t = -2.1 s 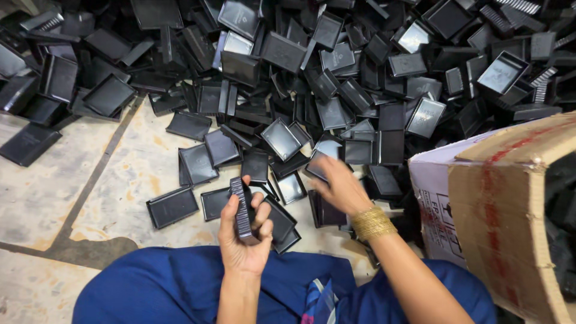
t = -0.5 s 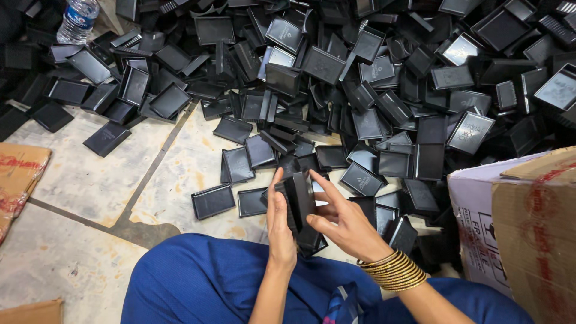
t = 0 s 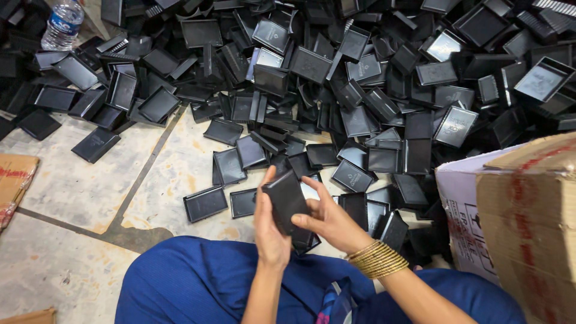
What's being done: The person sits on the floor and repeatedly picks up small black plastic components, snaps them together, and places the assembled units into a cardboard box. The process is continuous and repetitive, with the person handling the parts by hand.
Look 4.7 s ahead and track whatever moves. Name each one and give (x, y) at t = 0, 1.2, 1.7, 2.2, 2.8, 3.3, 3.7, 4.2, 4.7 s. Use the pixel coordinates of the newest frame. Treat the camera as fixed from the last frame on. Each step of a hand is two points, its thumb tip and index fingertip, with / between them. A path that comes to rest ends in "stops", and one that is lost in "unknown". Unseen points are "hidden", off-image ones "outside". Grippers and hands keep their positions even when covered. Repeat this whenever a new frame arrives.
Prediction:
black ribbed plastic case: hidden (303, 228) (286, 209) (274, 209) (285, 213) (294, 211) (296, 210) (293, 208) (288, 208)
flat black plastic cover: hidden (346, 176) (333, 172) (308, 189) (327, 189) (298, 207) (299, 208) (295, 207) (289, 206)
left hand: (262, 196)/(270, 172) (309, 238)/(308, 211) (280, 199)/(288, 189) (245, 193)/(266, 180) (259, 190)/(283, 183) (277, 189)/(292, 184) (274, 190)/(292, 177) (268, 188)/(290, 175) (259, 194)/(274, 173)
right hand: (293, 221)/(298, 182) (347, 191)/(352, 169) (338, 186)/(344, 162) (303, 211)/(309, 188) (324, 211)/(331, 186) (292, 241)/(295, 201) (293, 231)/(302, 188) (290, 231)/(297, 181) (287, 234)/(289, 178)

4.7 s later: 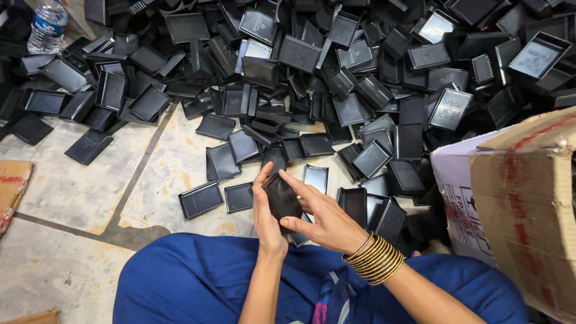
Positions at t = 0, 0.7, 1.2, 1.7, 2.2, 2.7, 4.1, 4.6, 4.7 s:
black ribbed plastic case: (282, 200) (279, 225) (513, 165) hidden hidden hidden hidden hidden hidden
flat black plastic cover: (284, 198) (280, 229) (513, 165) hidden hidden hidden hidden hidden hidden
black ribbed plastic case: hidden hidden hidden hidden hidden (313, 164) (225, 205) (237, 210) (257, 203)
flat black plastic cover: hidden hidden hidden hidden hidden hidden (243, 147) (261, 145) (279, 155)
left hand: (253, 188)/(268, 167) (239, 197)/(264, 215) (222, 203)/(252, 187) (199, 210)/(221, 194) (210, 194)/(220, 189) (290, 182)/(284, 177) (201, 200)/(220, 189) (213, 194)/(225, 183) (240, 188)/(240, 172)
right hand: (282, 226)/(281, 170) (287, 250)/(286, 221) (492, 201)/(456, 170) (240, 166)/(249, 143) (289, 180)/(278, 144) (319, 171)/(326, 157) (259, 167)/(261, 148) (262, 161)/(269, 136) (282, 177)/(289, 153)

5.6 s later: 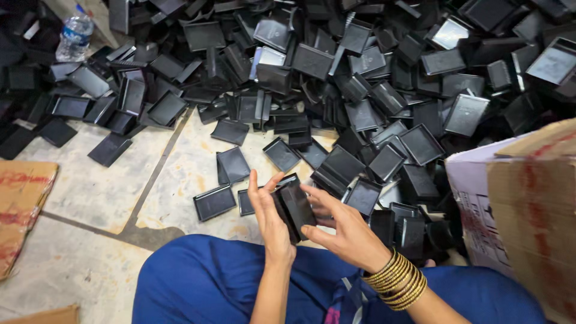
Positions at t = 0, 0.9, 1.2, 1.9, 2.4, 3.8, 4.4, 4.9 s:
black ribbed plastic case: (287, 212) (302, 245) (550, 205) hidden hidden hidden hidden hidden
flat black plastic cover: (298, 206) (302, 248) (550, 206) hidden hidden hidden hidden hidden
black ribbed plastic case: (363, 197) (363, 197) (363, 197) (316, 217) (275, 203) (298, 221) hidden hidden
flat black plastic cover: (343, 165) (343, 165) (343, 165) (343, 165) (334, 175) (303, 220) hidden hidden
left hand: (260, 192)/(256, 170) (262, 194)/(280, 225) (255, 204)/(282, 178) (302, 199)/(301, 192) (256, 192)/(274, 187) (286, 192)/(280, 205) (268, 191)/(288, 187) (295, 194)/(292, 184)
right hand: (305, 230)/(304, 185) (313, 267)/(313, 243) (512, 234)/(502, 190) (338, 231)/(336, 222) (345, 187)/(350, 168) (304, 233)/(308, 211) (462, 157)/(454, 128) (389, 171)/(396, 164)

